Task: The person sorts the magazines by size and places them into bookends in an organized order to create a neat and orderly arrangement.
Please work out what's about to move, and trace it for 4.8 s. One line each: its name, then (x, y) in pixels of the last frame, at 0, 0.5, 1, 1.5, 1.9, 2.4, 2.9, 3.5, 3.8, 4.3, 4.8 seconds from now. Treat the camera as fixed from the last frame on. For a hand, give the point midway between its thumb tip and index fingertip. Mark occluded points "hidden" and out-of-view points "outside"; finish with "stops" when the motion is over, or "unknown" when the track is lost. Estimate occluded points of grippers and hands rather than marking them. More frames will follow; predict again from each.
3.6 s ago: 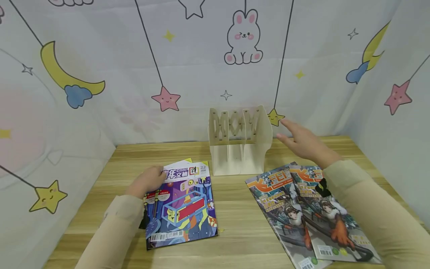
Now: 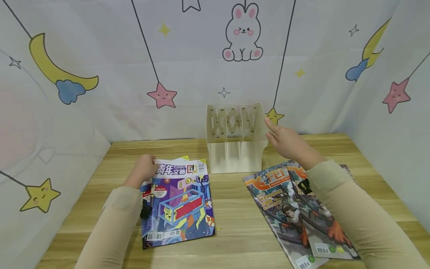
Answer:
left hand: (154, 160) (155, 158) (155, 156) (155, 155) stops

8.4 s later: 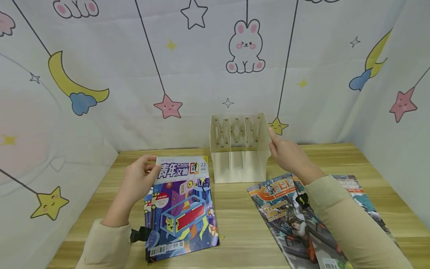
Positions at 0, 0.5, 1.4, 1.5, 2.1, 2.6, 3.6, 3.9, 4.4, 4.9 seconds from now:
purple illustrated magazine: (183, 203) (183, 202) (183, 202) (184, 202) (185, 201) (186, 200) (194, 193) (195, 188) (195, 183) (199, 179)
left hand: (158, 162) (158, 162) (159, 165) (158, 165) (157, 166) (157, 166) (162, 163) (162, 161) (163, 160) (167, 158)

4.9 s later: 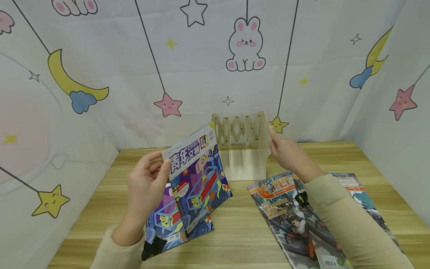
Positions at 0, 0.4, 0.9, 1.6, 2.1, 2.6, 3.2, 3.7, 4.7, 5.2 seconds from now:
purple illustrated magazine: (198, 178) (200, 174) (202, 170) (204, 166) (205, 164) (208, 161) (209, 158) (211, 157) (210, 149) (210, 145)
left hand: (166, 157) (169, 154) (172, 152) (176, 148) (178, 145) (181, 141) (184, 139) (187, 136) (186, 125) (187, 122)

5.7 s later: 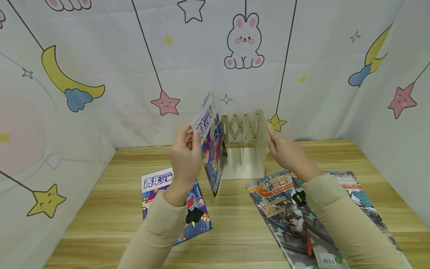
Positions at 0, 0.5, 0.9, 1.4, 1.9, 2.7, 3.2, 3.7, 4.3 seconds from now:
purple illustrated magazine: (212, 146) (217, 148) (219, 147) (223, 145) (227, 143) (215, 141) stops
left hand: (193, 128) (200, 132) (206, 135) (215, 135) (224, 134) (208, 129) stops

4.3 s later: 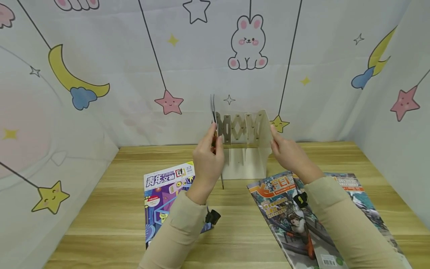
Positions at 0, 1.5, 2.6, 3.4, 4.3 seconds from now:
left hand: (214, 129) (209, 132) (198, 138) (192, 147) (181, 153)

